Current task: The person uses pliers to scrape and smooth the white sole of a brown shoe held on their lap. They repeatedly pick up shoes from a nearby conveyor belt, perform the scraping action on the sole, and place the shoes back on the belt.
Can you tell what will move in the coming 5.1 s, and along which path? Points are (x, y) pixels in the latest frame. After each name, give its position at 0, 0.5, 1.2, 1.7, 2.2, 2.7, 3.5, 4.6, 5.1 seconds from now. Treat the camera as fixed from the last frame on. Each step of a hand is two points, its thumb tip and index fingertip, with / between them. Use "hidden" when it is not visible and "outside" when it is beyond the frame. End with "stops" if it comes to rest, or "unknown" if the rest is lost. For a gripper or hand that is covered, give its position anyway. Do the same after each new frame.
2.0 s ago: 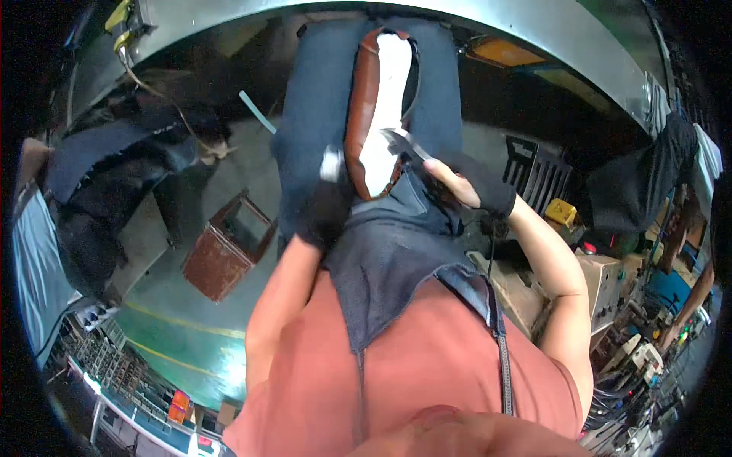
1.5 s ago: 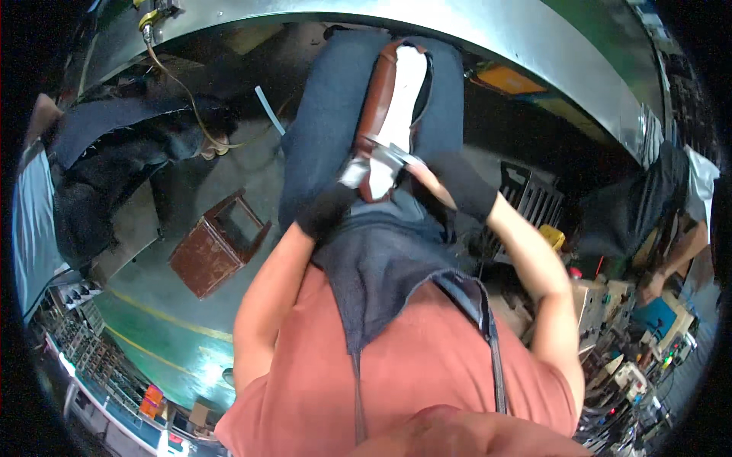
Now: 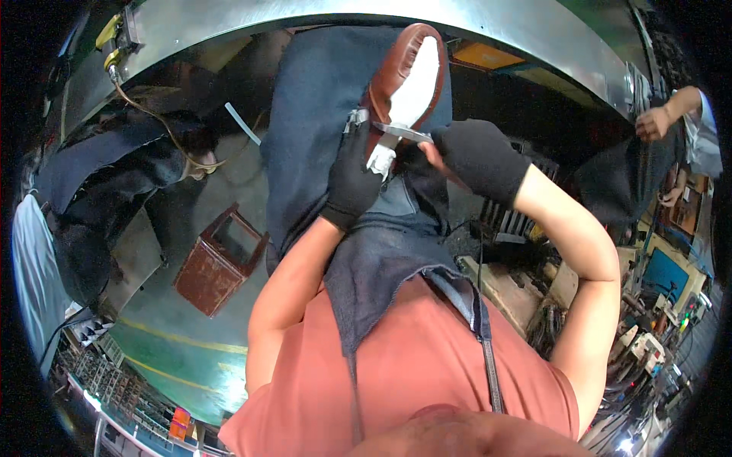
metal lasting pliers: (407, 134) (410, 134) (423, 114) (439, 114) (440, 152) (453, 107) (428, 84) (455, 136) hidden
brown shoe with white sole: (403, 97) (376, 80) (402, 100) (390, 97) (387, 102) (387, 105) (384, 108) (375, 117) hidden
left hand: (392, 160)/(365, 120) (376, 101)/(346, 71) (409, 145)/(379, 88) (399, 88)/(378, 73) (379, 76)/(376, 62) (380, 112)/(382, 77) (406, 135)/(374, 71) (395, 137)/(361, 81) outside
right hand: (427, 151)/(449, 148) (434, 142)/(457, 142) (441, 132)/(459, 130) (455, 133)/(467, 136) (450, 169)/(456, 184) (460, 132)/(460, 153) (436, 107)/(438, 129) (455, 156)/(431, 154) (421, 115)/(407, 147)

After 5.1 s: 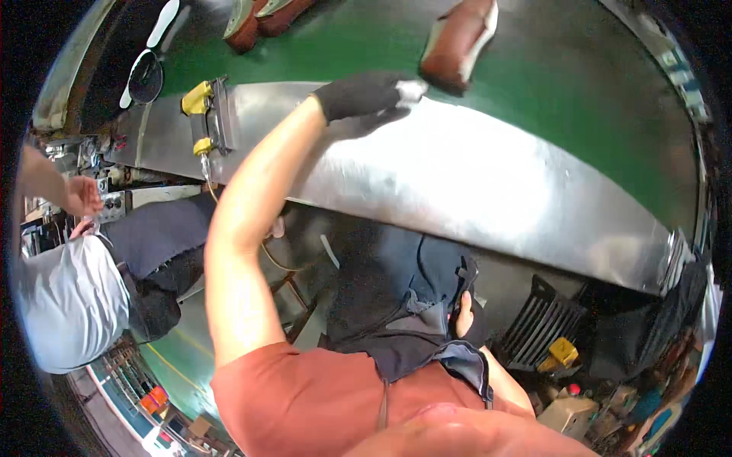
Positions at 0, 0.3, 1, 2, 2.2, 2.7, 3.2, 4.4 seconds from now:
metal lasting pliers: hidden hidden hidden (433, 356) (431, 354) (419, 328) hidden (462, 294)
brown shoe with white sole: (286, 13) outside (316, 17) (413, 329) (413, 335) (406, 329) (387, 366) (416, 297)
left hand: (411, 88)/(415, 80) (291, 15)/outside (322, 45)/(306, 35) (414, 308)/(436, 299) (414, 321)/(438, 311) (395, 313)/(428, 304) (391, 397)/(368, 347) (407, 301)/(405, 274)
right hand: (467, 293)/(449, 311) (474, 283)/(454, 302) (475, 276)/(453, 293) (445, 353)/(421, 345) (439, 355)/(417, 351) (417, 349)/(410, 350) (399, 393)/(401, 379) (469, 304)/(460, 310)

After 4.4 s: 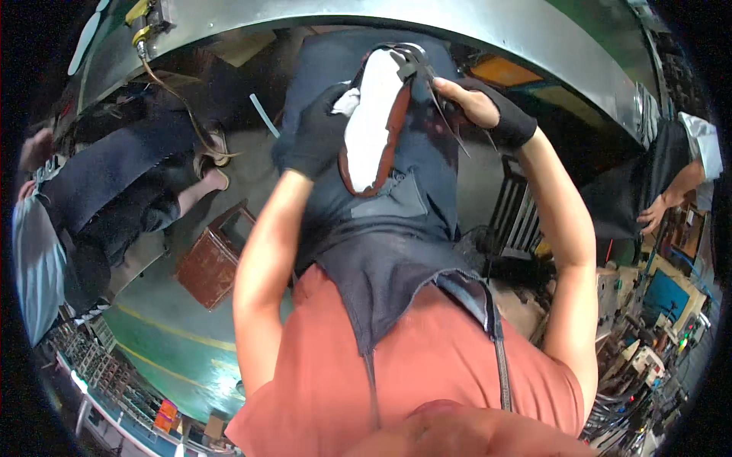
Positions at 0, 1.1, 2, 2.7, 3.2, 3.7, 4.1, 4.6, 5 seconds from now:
metal lasting pliers: (426, 78) (423, 162) (452, 145) (413, 124) (389, 163) (429, 107) (401, 140) (469, 138) (429, 168)
brown shoe with white sole: (375, 121) (384, 128) (353, 117) (394, 100) (395, 95) (404, 98) (409, 97) (394, 108) outside
left hand: (364, 112)/(355, 91) (363, 158)/(373, 153) (365, 84)/(344, 35) (387, 119)/(378, 102) (389, 108)/(377, 71) (391, 88)/(390, 81) (431, 133)/(423, 99) (414, 142)/(376, 72) outside
right hand: (437, 82)/(431, 109) (435, 173)/(440, 189) (458, 167)/(446, 188) (427, 135)/(442, 126) (410, 162)/(424, 143) (445, 125)/(463, 121) (431, 145)/(445, 128) (478, 153)/(465, 177) (433, 169)/(414, 199)

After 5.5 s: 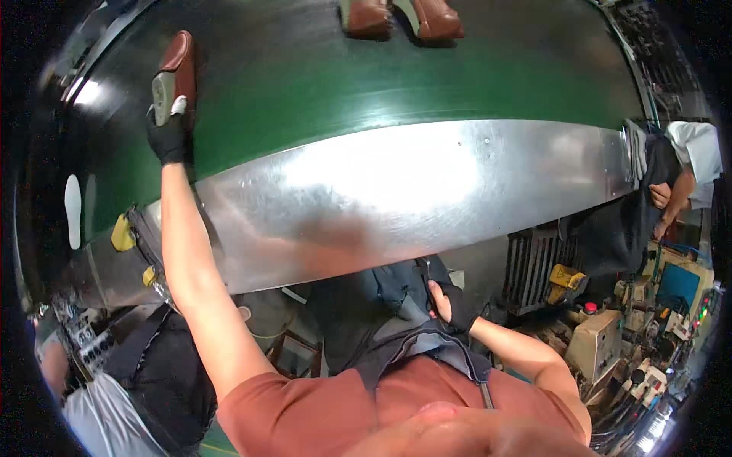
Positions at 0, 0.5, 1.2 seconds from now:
metal lasting pliers: (427, 280) (424, 277) (449, 356)
brown shoe with white sole: (175, 82) (181, 82) (402, 381)
left hand: (184, 98)/(164, 105) (195, 112)/(174, 110) (394, 353)/(388, 335)
right hand: (431, 282)/(432, 305) (432, 283)/(429, 305) (456, 369)/(446, 378)

